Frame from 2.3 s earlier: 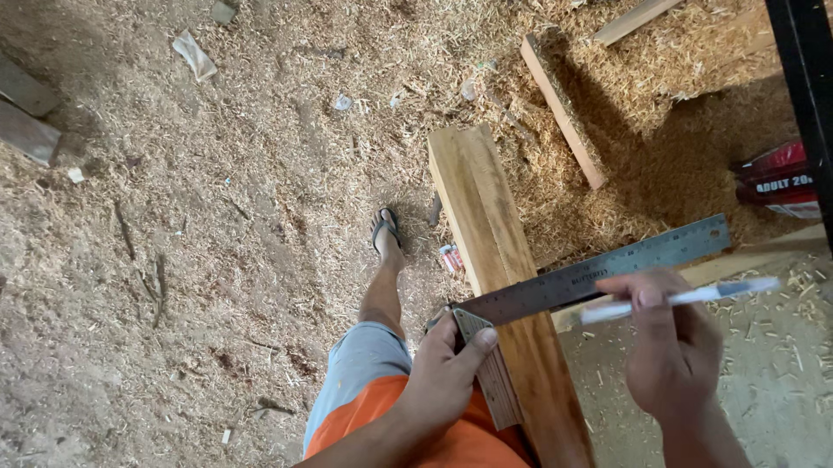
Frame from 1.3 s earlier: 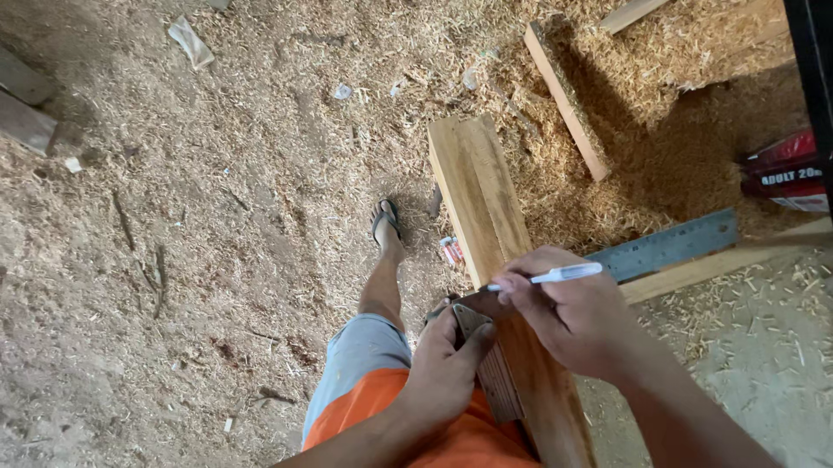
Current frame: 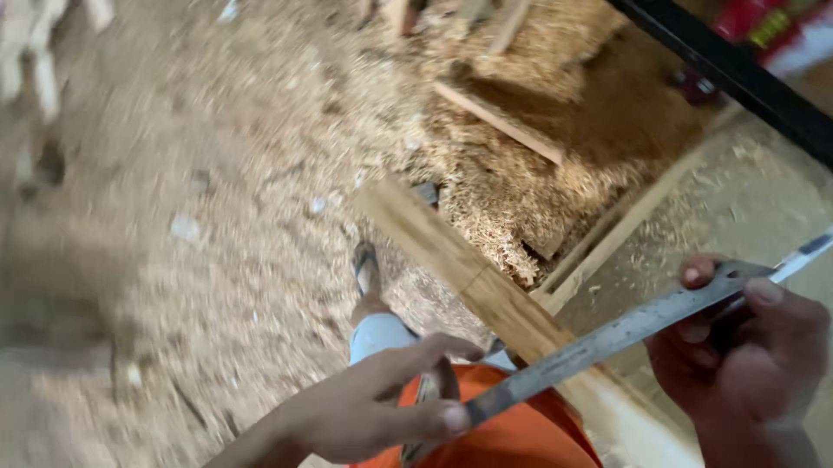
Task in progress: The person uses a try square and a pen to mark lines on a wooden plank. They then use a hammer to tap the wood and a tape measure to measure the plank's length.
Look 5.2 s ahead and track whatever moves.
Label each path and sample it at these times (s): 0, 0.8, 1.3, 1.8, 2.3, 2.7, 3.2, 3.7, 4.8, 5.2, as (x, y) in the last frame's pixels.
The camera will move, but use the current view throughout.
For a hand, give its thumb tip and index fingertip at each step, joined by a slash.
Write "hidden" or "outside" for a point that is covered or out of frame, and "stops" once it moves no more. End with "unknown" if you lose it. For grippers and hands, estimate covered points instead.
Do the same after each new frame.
metal try square: (573, 358) (547, 349) (534, 329) (531, 327) (534, 327) (527, 326) (517, 328) (506, 324) stops
clear ballpoint pen: (781, 269) outside (640, 367) (641, 367) (641, 363) (638, 363) (637, 405) (604, 401) stops
left hand: (457, 413)/(472, 368) (510, 366)/(531, 315) (510, 340)/(516, 304) (502, 339)/(501, 302) (506, 340)/(508, 305) (501, 340)/(498, 304) (497, 339)/(494, 308) (483, 336)/(491, 308) (488, 331)/(493, 302) (489, 332)/(495, 304)
right hand: (767, 285)/(698, 292) outside/(779, 462) (602, 357)/(629, 338) (600, 354)/(628, 338) (602, 351)/(630, 337) (599, 352)/(626, 337) (608, 375)/(603, 370) (556, 366)/(576, 368) stops

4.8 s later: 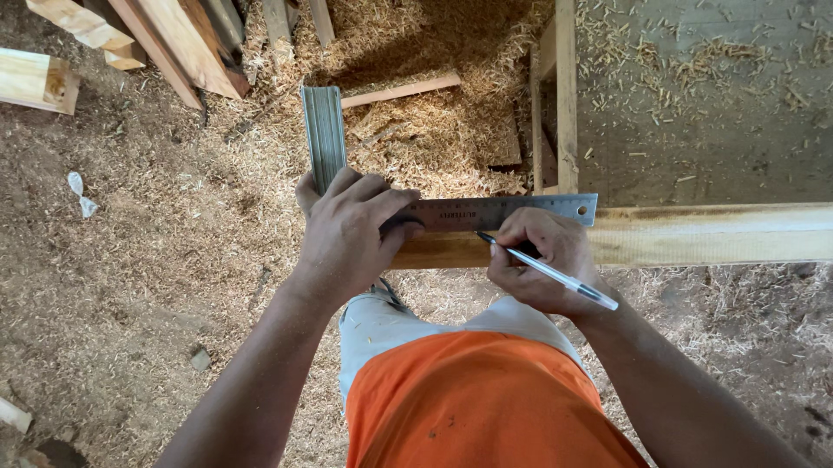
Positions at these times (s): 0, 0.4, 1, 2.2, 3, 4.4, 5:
metal try square: (433, 214) (437, 216) (441, 220) (396, 236) (514, 224) (492, 221) (480, 244)
clear ballpoint pen: (548, 270) (545, 273) (551, 278) (719, 338) (581, 181) (513, 151) (456, 191)
left hand: (415, 230)/(413, 200) (417, 232)/(416, 203) (423, 233)/(422, 203) (361, 332)/(378, 308) (478, 297)/(495, 286) (473, 279)/(483, 272) (478, 281)/(484, 272)
right hand: (492, 247)/(510, 244) (490, 248)/(508, 246) (497, 254)/(513, 253) (637, 278)/(624, 284) (541, 212)/(555, 227) (474, 174)/(477, 205) (428, 221)/(448, 236)

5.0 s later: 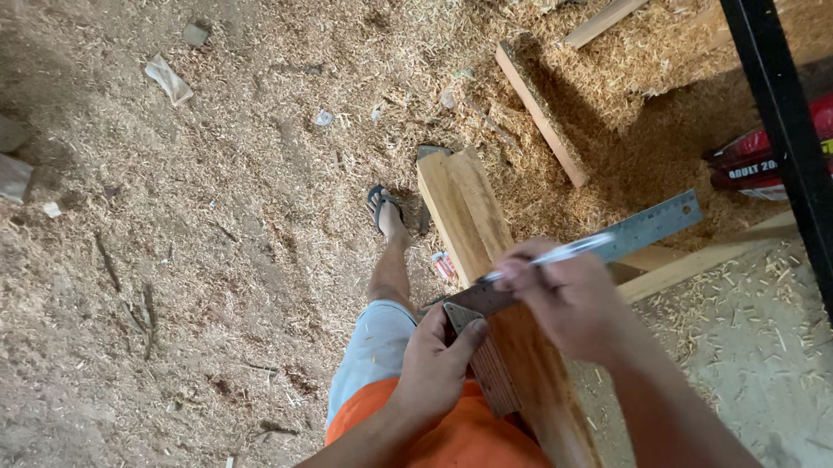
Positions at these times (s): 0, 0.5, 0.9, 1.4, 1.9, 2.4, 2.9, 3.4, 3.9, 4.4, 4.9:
metal try square: (495, 294) (518, 276) (416, 201) (377, 250) (426, 87) (554, 301) (529, 302) (531, 292) stops
clear ballpoint pen: (544, 259) (659, 252) (687, 337) (670, 365) (641, 410) (684, 458) (585, 363) (591, 357) (588, 355) (600, 392) (563, 375)
left hand: (483, 324)/(483, 317) (471, 322)/(472, 312) (402, 282)/(393, 271) (329, 262)/(408, 250) (418, 154)/(415, 123) (523, 301)/(564, 269) (505, 304)/(533, 273) (517, 298)/(539, 272) (510, 298)/(526, 269) (508, 291)/(522, 264) (511, 291)/(521, 266)
right hand: (513, 270)/(504, 284) (620, 253)/(604, 255) (652, 322)/(637, 312) (628, 347)/(624, 340) (616, 381)/(617, 375) (692, 429)/(672, 407) (561, 339)/(589, 336) (566, 330)/(594, 331) (559, 326)/(588, 328) (597, 343)/(595, 334) (538, 333)/(555, 335)

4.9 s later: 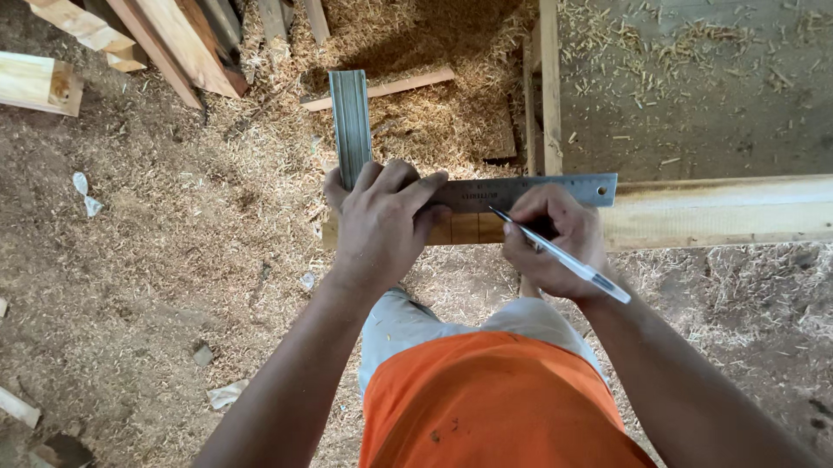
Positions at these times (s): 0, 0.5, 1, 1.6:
clear ballpoint pen: (560, 254) (551, 260) (544, 265) (544, 262)

